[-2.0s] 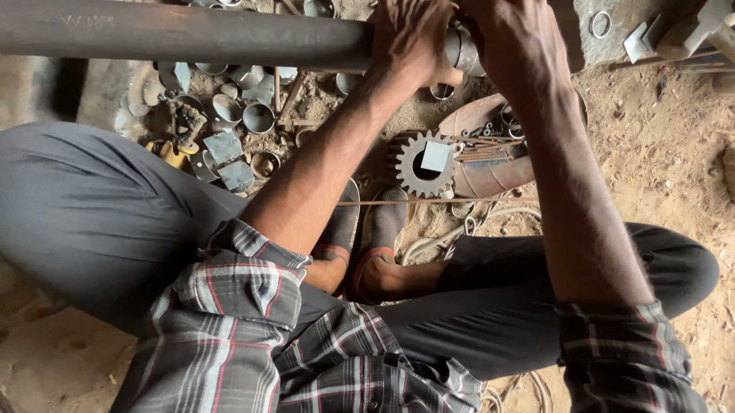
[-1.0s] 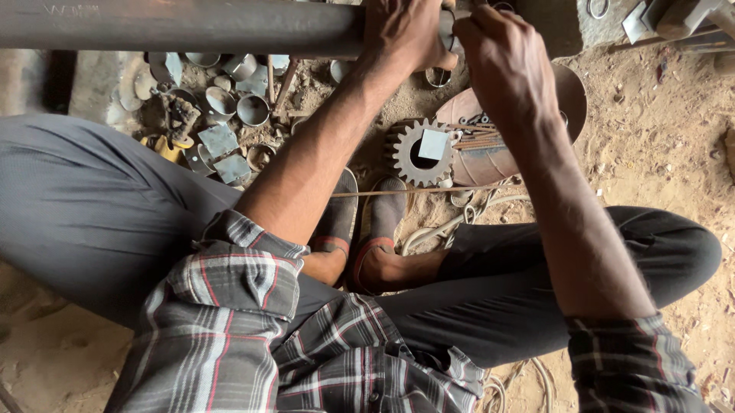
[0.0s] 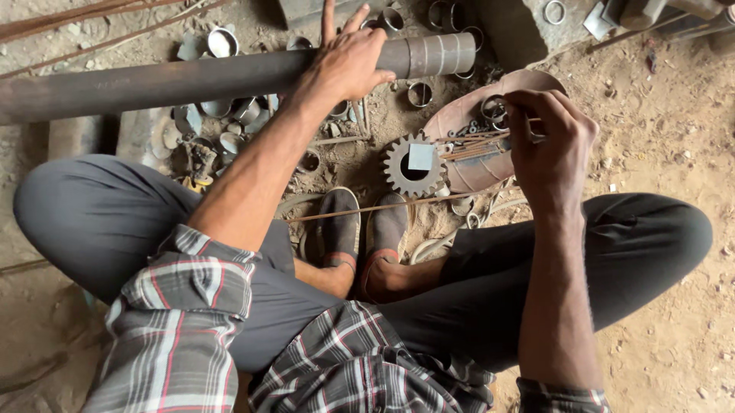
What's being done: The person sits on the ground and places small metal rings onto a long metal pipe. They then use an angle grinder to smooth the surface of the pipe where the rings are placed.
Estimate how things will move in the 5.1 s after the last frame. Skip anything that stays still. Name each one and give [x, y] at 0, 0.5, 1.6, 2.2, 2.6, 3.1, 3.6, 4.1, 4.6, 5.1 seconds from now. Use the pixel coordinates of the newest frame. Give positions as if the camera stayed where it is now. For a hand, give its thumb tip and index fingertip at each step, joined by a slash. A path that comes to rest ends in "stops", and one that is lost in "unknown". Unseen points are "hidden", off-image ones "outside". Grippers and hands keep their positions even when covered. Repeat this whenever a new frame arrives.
long dark metal pipe: [239, 77] [241, 74] [259, 66] [242, 72] [243, 75] [243, 70] [248, 68] [246, 79] stops
dark metal guide ring: [397, 59] [402, 58] [410, 49] [411, 52] [415, 53] [416, 51] [412, 45] [404, 59] stops
small thin marking chalk: [500, 98] [500, 100] [479, 88] hidden hidden hidden hidden [492, 138] [481, 132] [468, 124]
left hand: [388, 78]/[374, 49] [402, 86]/[395, 23] [424, 72]/[416, 25] [425, 65]/[414, 16] [429, 74]/[411, 12] [427, 68]/[412, 17] [424, 61]/[411, 22] [393, 86]/[382, 51] [375, 59]/[389, 27] [419, 76]/[408, 21]
right hand: [511, 103]/[511, 100] [509, 102]/[508, 97] [486, 85]/[485, 82] [421, 14]/[416, 7] [411, 22]/[408, 15] [421, 26]/[415, 22] [428, 48]/[426, 48] [504, 141]/[502, 134] [487, 139]/[486, 129] [472, 126]/[474, 120]

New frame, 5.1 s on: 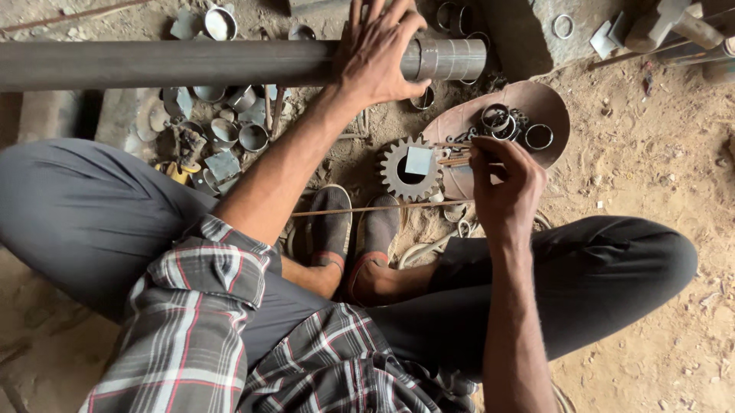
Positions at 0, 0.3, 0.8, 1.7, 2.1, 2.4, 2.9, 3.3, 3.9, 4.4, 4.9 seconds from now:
small thin marking chalk: [471, 140] [446, 46] [414, 27] [428, 49] [433, 59] [472, 146] [469, 146] [433, 53] [419, 41] [445, 89] [472, 137]
left hand: [422, 83]/[417, 27] [424, 76]/[417, 35] [428, 81]/[413, 30] [423, 57]/[420, 23] [423, 75]/outside [390, 93]/[375, 61] [381, 61]/[406, 30] [410, 84]/[417, 37] [417, 84]/[420, 35] [416, 83]/[418, 39] [410, 90]/[406, 48]
right hand: [475, 143]/[477, 136] [455, 47]/[455, 50] [417, 24]/[419, 19] [425, 51]/[429, 56] [439, 64]/[438, 61] [478, 150]/[479, 146] [473, 153]/[474, 144] [438, 59]/[438, 53] [423, 45]/[424, 42] [448, 73]/[445, 67] [477, 146]/[477, 136]

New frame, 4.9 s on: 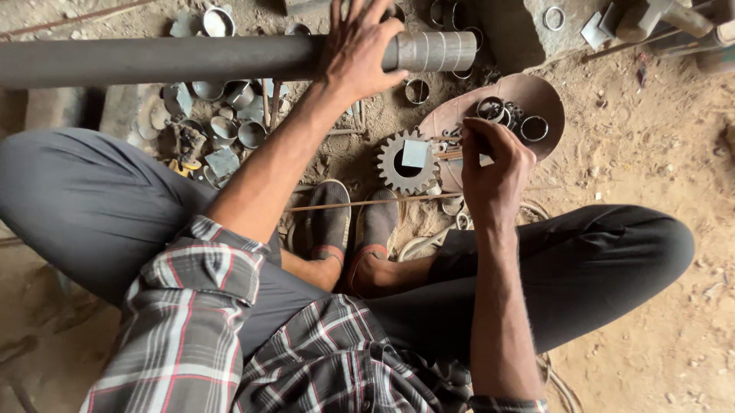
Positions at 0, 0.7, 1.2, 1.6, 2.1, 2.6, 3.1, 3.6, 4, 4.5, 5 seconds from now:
long dark metal pipe: [239, 59] [237, 49] [250, 46] [252, 47] [241, 52] [226, 67] [243, 69] stops
dark metal guide ring: [390, 52] [386, 44] [392, 45] [392, 45] [383, 45] [372, 57] [379, 57] stops
left hand: [401, 79]/[395, 36] [403, 75]/[406, 19] [406, 74]/[412, 19] [407, 73]/[412, 17] [386, 79]/outside [352, 82]/[351, 27] [358, 85]/[359, 28] [360, 85]/[360, 31] [360, 84]/[360, 30] [357, 74]/[360, 27] [353, 74]/[357, 32]
right hand: [468, 129]/[468, 119] [474, 123]/[475, 112] [479, 126]/[479, 117] [480, 125]/[480, 116] [479, 127]/[481, 115] [452, 128]/[452, 125] [459, 98]/[459, 108] [461, 95]/[463, 90] [459, 93]/[465, 82] [462, 89]/[465, 83] [464, 87]/[465, 75]

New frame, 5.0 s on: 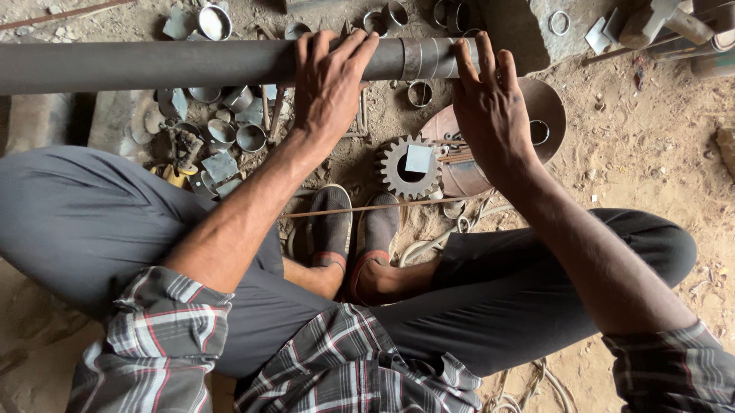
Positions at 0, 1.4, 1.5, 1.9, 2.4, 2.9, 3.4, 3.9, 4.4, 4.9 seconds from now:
long dark metal pipe: [243, 63] [253, 59] [250, 60] [249, 58] [248, 57] [252, 57] stops
left hand: [359, 78]/[367, 36] [374, 84]/[372, 29] [372, 84]/[369, 30] [373, 80]/[368, 28] [375, 80]/[370, 26] [377, 77]/[371, 26] [377, 78]/[375, 29] [373, 79]/[376, 26] [368, 70]/[381, 26] [374, 78]/[377, 31]
right hand: [472, 98]/[474, 86] [459, 123]/[458, 113] [459, 121]/[458, 111] [457, 121]/[460, 112] [457, 110]/[458, 101] [457, 107]/[457, 99] [457, 106]/[460, 96] [449, 120]/[450, 103] [458, 109]/[458, 104] [465, 108]/[469, 111]

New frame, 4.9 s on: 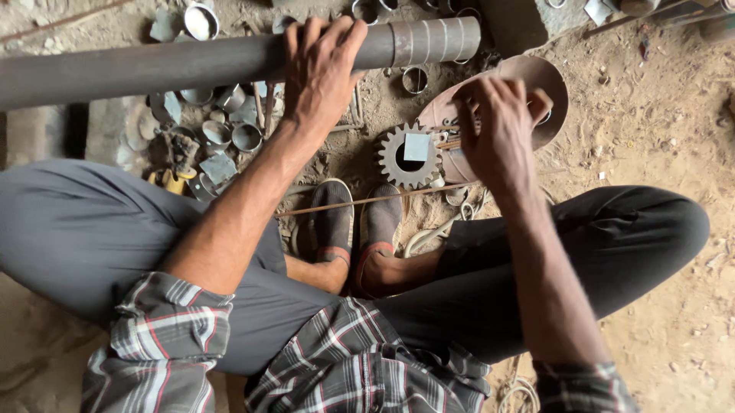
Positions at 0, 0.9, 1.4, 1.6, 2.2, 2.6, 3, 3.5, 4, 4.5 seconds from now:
long dark metal pipe: [241, 60] [243, 51] [255, 50] [259, 50] [243, 53] [224, 58] [216, 70] [308, 67] [278, 64] [206, 60]
dark metal guide ring: [380, 45] [409, 47] [405, 43] [408, 45] [388, 46] [378, 49] [378, 55] [413, 65] [397, 57] [383, 49]
small thin marking chalk: hidden [463, 121] [462, 120] [462, 122] [463, 116] [449, 118] [443, 125] [478, 132] [464, 123] [449, 114]
left hand: [365, 73]/[362, 24] [414, 67]/[418, 31] [413, 66]/[417, 26] [413, 66]/[418, 27] [385, 78]/[380, 11] [376, 79]/[369, 21] [382, 92]/[376, 26] [428, 107]/[437, 16] [417, 91]/[424, 13] [400, 77]/[400, 17]
right hand: [459, 97]/[463, 100] [465, 124]/[467, 123] [467, 121]/[470, 122] [467, 122]/[471, 123] [466, 121]/[469, 116] [452, 125]/[454, 119] [447, 131]/[447, 126] [480, 141]/[481, 139] [472, 152]/[473, 124] [455, 121]/[456, 115]

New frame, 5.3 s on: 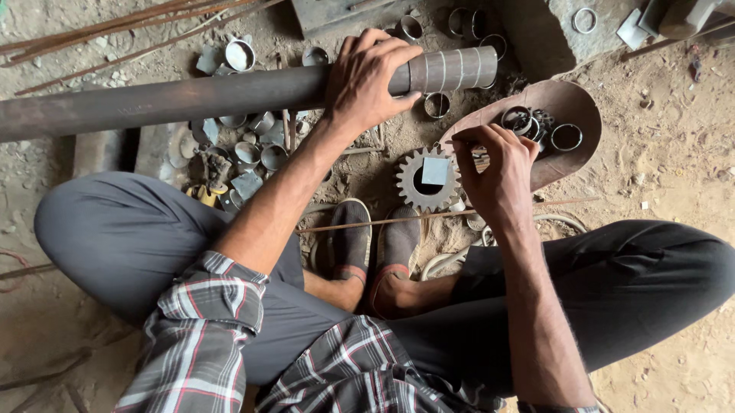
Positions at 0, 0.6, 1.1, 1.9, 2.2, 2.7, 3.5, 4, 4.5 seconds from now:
long dark metal pipe: [247, 93] [246, 97] [247, 94] [244, 96] [248, 98] [252, 97] [257, 100] stops
dark metal guide ring: [401, 77] [401, 75] [413, 69] [417, 65] stops
small thin marking chalk: [450, 139] [448, 97] [412, 40] [397, 42] hidden hidden [402, 53] hidden hidden
left hand: [416, 99]/[414, 50] [414, 95]/[409, 48] [424, 92]/[408, 44] [427, 86]/[406, 40] stops
right hand: [456, 145]/[459, 142] [455, 110]/[455, 102] [421, 39]/[419, 34] [408, 42]/[409, 34] [409, 43]/[408, 39] [421, 56]/[422, 68] [408, 49]/[411, 46] stops

